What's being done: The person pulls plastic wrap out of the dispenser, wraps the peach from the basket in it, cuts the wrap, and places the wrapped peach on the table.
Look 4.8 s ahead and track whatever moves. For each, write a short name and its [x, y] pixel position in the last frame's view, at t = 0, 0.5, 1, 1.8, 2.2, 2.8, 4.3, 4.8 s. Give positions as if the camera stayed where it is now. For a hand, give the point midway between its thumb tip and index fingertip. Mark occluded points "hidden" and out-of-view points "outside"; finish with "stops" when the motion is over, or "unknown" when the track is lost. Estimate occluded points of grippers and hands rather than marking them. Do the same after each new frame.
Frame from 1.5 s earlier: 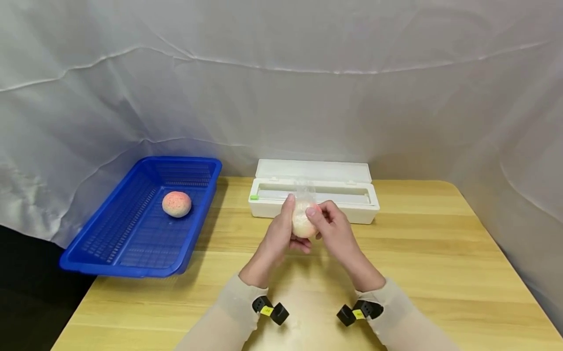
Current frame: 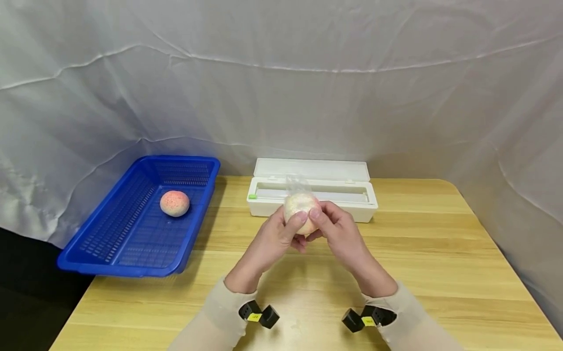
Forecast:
peach in clear plastic wrap: [302, 213] [307, 219] [307, 227] [305, 226] [306, 210] [310, 209] [302, 222] [306, 222]
left hand: [312, 210] [314, 213] [310, 210] [305, 205] [287, 195] [303, 202] [307, 222] [311, 225]
right hand: [309, 210] [312, 209] [312, 211] [311, 210] [321, 199] [326, 200] [351, 188] [354, 185]

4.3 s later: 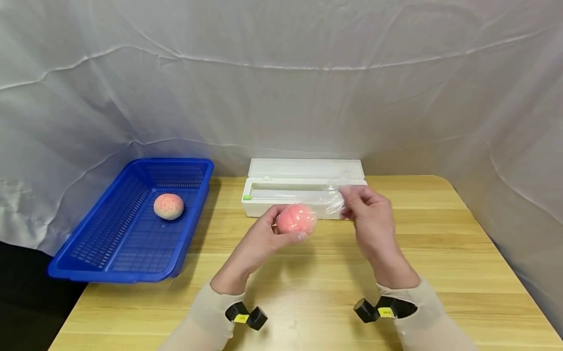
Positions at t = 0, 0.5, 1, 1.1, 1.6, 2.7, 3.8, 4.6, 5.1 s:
peach in clear plastic wrap: [296, 221] [301, 222] [313, 231] [314, 231] [312, 235] [310, 227] [310, 230] [308, 243] [312, 227]
left hand: [302, 222] [306, 224] [317, 232] [319, 232] [319, 232] [314, 222] [309, 230] [299, 237] [303, 223]
right hand: [345, 187] [348, 183] [334, 195] [337, 193] [345, 192] [332, 196] [330, 204] [315, 211] [312, 208]

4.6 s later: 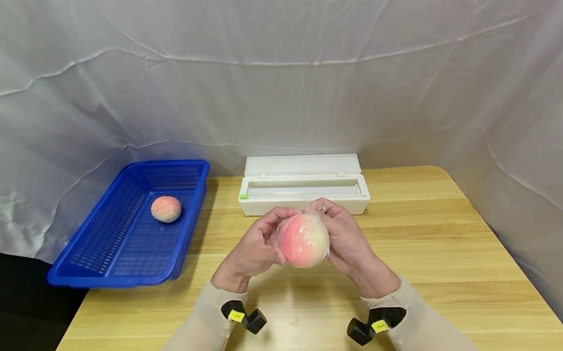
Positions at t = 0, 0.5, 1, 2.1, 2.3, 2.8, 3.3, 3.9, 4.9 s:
peach in clear plastic wrap: [304, 240] [308, 224] [301, 225] [299, 235] [300, 234] [297, 237] [304, 233] [300, 229] [300, 228]
left hand: [294, 234] [298, 220] [312, 213] [303, 213] [304, 212] [300, 212] [303, 204] [299, 212] [301, 215]
right hand: [310, 207] [308, 205] [307, 208] [307, 215] [306, 215] [301, 218] unknown

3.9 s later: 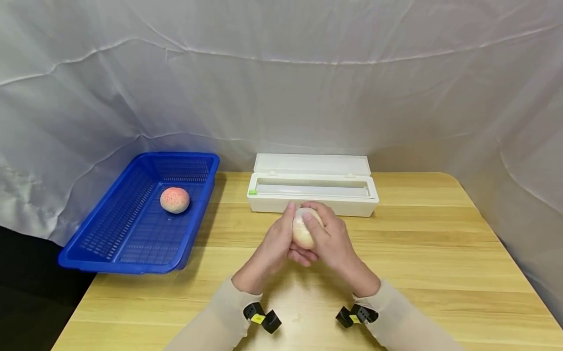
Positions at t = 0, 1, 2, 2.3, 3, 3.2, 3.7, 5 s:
peach in clear plastic wrap: [307, 228] [307, 227] [300, 227] [310, 213] [300, 220] [299, 215] [299, 215] [304, 215]
left hand: [306, 211] [308, 214] [299, 206] [303, 202] [293, 203] [289, 196] [291, 195] [300, 205]
right hand: [304, 209] [312, 207] [302, 207] [317, 201] [306, 215] [301, 214] [302, 215] [308, 208]

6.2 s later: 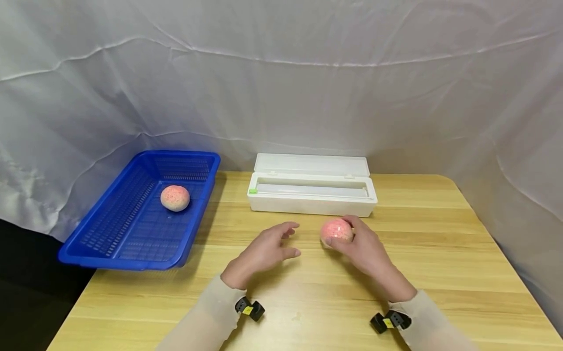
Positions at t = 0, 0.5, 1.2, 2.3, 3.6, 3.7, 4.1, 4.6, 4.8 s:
peach in clear plastic wrap: [337, 234] [396, 235] [419, 239] [428, 241] stops
left hand: [301, 237] [292, 242] [291, 242] [264, 216] [278, 193] [278, 192] [276, 192] [273, 188] [271, 185]
right hand: [338, 228] [398, 227] [418, 231] [410, 212] [359, 194] [361, 191] [362, 188] stops

